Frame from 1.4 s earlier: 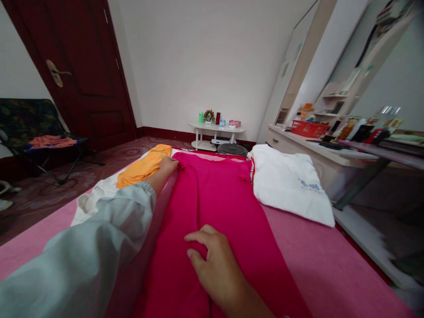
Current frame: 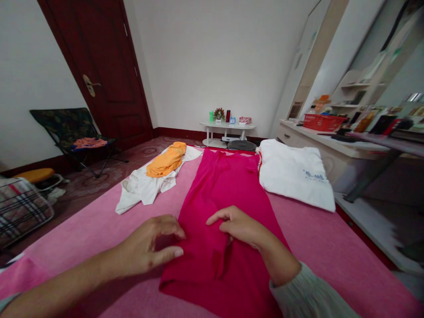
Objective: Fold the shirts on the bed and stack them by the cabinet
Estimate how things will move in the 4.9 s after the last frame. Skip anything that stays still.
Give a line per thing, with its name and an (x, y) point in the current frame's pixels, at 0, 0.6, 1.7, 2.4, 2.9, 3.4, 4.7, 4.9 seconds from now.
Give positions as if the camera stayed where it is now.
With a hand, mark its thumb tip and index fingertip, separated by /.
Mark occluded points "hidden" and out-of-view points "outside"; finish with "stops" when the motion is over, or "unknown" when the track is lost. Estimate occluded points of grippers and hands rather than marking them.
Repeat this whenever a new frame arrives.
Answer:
magenta shirt: (229, 208) (217, 213) (223, 205) (226, 194) (227, 190) (226, 190) (224, 210) (213, 206)
left hand: (183, 251)/(186, 244) (165, 267)/(165, 272) (193, 184)/(196, 184) (218, 196)/(217, 184) (218, 196)/(217, 184) (218, 195)/(216, 184) (197, 184)/(200, 179) (194, 186)/(198, 182)
right hand: (224, 231)/(206, 225) (230, 225)/(217, 228) (236, 235)/(223, 241) (228, 164)/(228, 160) (229, 160)/(228, 158) (222, 160)/(219, 159) (216, 270)/(203, 268) (206, 300)/(202, 304)

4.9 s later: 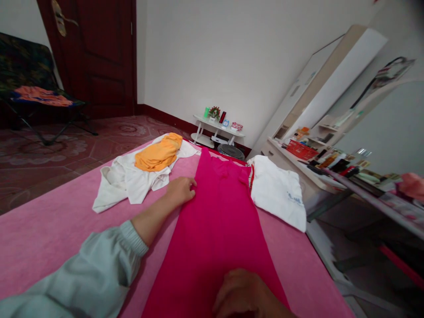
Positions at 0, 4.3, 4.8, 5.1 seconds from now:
magenta shirt: (217, 219) (218, 214) (220, 196) (217, 189)
left hand: (192, 190)/(195, 185) (215, 206)/(219, 198) (225, 210)/(226, 208) (224, 210)/(224, 207)

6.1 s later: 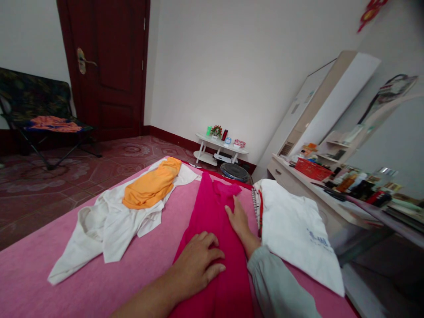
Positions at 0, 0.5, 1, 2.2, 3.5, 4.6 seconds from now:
magenta shirt: (215, 230) (213, 245) (212, 246) (211, 242) (216, 237) (211, 253)
left hand: (225, 268)/(227, 261) (209, 208)/(217, 202) (222, 201)/(223, 202) (219, 209)/(216, 211) (216, 205)/(210, 202) (189, 219)/(201, 216)
right hand: (229, 204)/(234, 196) (226, 210)/(231, 202) (226, 210)/(230, 202) (220, 188)/(218, 185) (237, 196)/(233, 195) outside

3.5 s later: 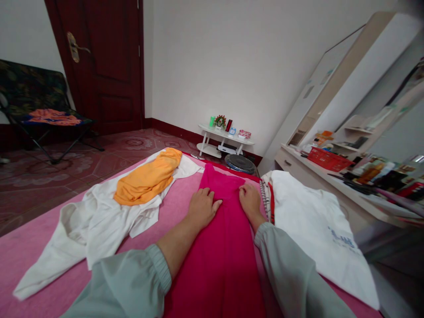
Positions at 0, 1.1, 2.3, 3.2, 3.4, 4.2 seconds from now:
magenta shirt: (222, 234) (216, 256) (233, 267) (219, 244) (219, 246) (216, 243)
left hand: (222, 200)/(215, 196) (190, 216)/(204, 213) (199, 209)/(198, 208) (204, 207)/(202, 184) (223, 222)/(223, 208) (208, 204)/(206, 189)
right hand: (244, 189)/(241, 188) outside unknown

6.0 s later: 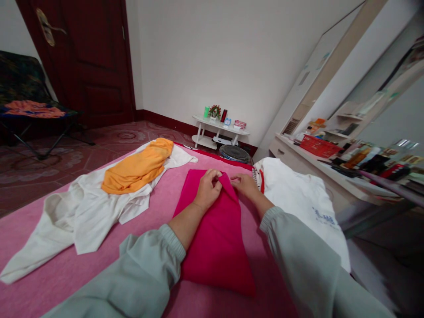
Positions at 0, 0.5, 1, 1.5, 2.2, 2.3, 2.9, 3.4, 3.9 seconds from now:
magenta shirt: (215, 231) (216, 231) (216, 232) (208, 229) (201, 226) (200, 228) (201, 225) (204, 224) (200, 225)
left hand: (221, 181)/(222, 182) (221, 187)/(225, 178) (222, 191)/(230, 191) (215, 185)/(224, 182) (192, 171)/(188, 164) (191, 166)/(187, 160) (201, 176)/(189, 173) (187, 229)/(182, 221) (160, 256)/(166, 231)
right hand: (233, 183)/(232, 181) (243, 181)/(241, 174) (241, 186)/(240, 189) (218, 179)/(223, 172) (210, 193)/(205, 191) (210, 193)/(205, 191) (203, 196)/(202, 187) (208, 196)/(203, 192) (208, 198)/(203, 194)

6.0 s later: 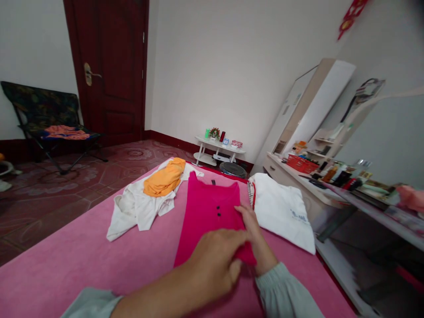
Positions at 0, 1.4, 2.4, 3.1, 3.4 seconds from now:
magenta shirt: (213, 216) (212, 249) (222, 248) stops
left hand: (233, 267)/(249, 252) (210, 209)/(204, 196) (219, 247)/(216, 230) (232, 275)/(225, 233) (233, 284)/(226, 237)

